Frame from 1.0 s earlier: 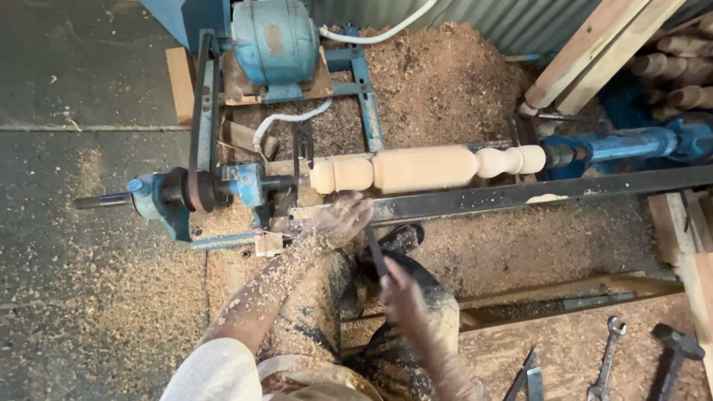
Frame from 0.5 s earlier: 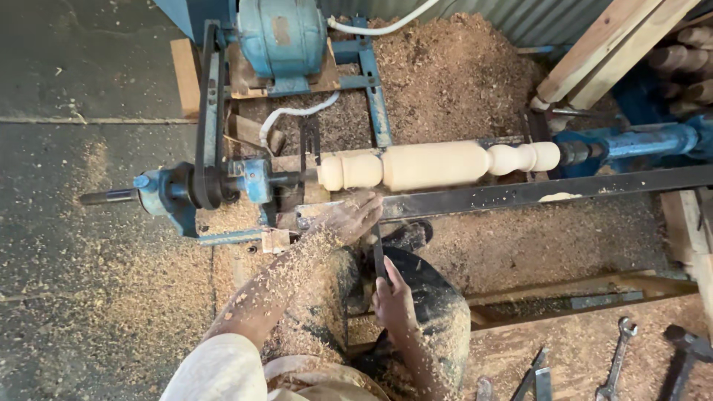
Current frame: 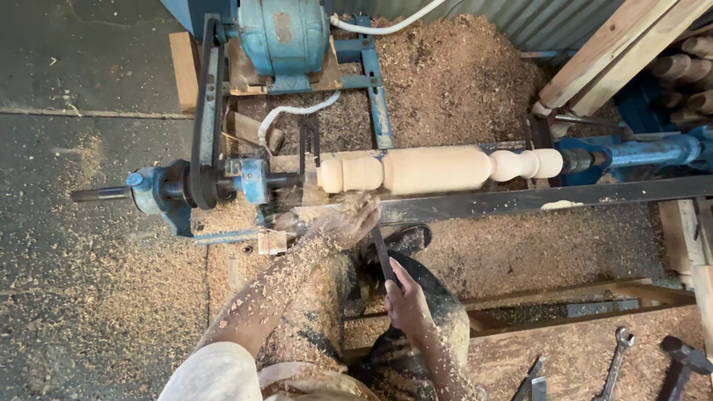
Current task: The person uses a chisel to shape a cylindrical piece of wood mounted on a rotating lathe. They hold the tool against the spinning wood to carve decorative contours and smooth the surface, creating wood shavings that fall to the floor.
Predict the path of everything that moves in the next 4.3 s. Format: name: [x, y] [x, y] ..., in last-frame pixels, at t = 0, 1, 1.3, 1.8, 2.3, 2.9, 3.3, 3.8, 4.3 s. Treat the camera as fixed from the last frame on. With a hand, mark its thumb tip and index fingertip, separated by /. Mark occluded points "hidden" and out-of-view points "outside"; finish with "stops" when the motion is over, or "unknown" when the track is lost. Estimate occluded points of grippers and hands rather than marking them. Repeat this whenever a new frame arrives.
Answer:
long dark steel chisel: [381, 247] [385, 238] [387, 236] [391, 233] [407, 264] [367, 247] [375, 246] [370, 248] [367, 250]
left hand: [364, 223]/[376, 206] [348, 212]/[358, 196] [352, 218]/[371, 205] [371, 227]/[372, 202] [305, 272]/[312, 243] [332, 244]/[351, 233] [356, 232]/[371, 219] [360, 226]/[371, 222] [360, 235]/[369, 217]
right hand: [388, 283]/[387, 260] [399, 272]/[400, 249] [404, 269]/[400, 244] [410, 259]/[403, 238] [416, 288]/[419, 263] [374, 292]/[374, 267] [385, 286]/[386, 264] [379, 281]/[380, 261] [372, 290]/[375, 265]

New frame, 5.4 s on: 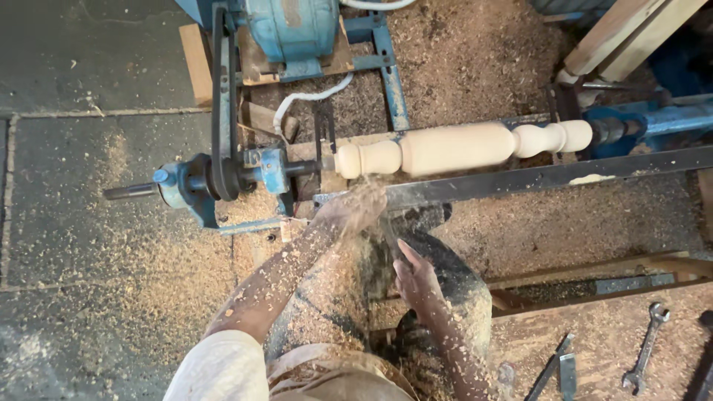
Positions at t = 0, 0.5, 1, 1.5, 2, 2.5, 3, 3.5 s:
long dark steel chisel: [389, 234] [386, 234] [379, 234] [387, 232] [392, 232] [395, 233] [401, 229] [407, 222]
left hand: [353, 231]/[383, 200] [372, 214]/[382, 190] [366, 214]/[389, 202] [370, 214]/[388, 198] [376, 209]/[389, 191] stops
right hand: [394, 264]/[397, 243] [389, 266]/[395, 243] [376, 269]/[386, 248] [387, 267]/[394, 246] [397, 263]/[399, 239] [402, 261]/[402, 235] [413, 255]/[410, 232] [421, 246]/[417, 223]

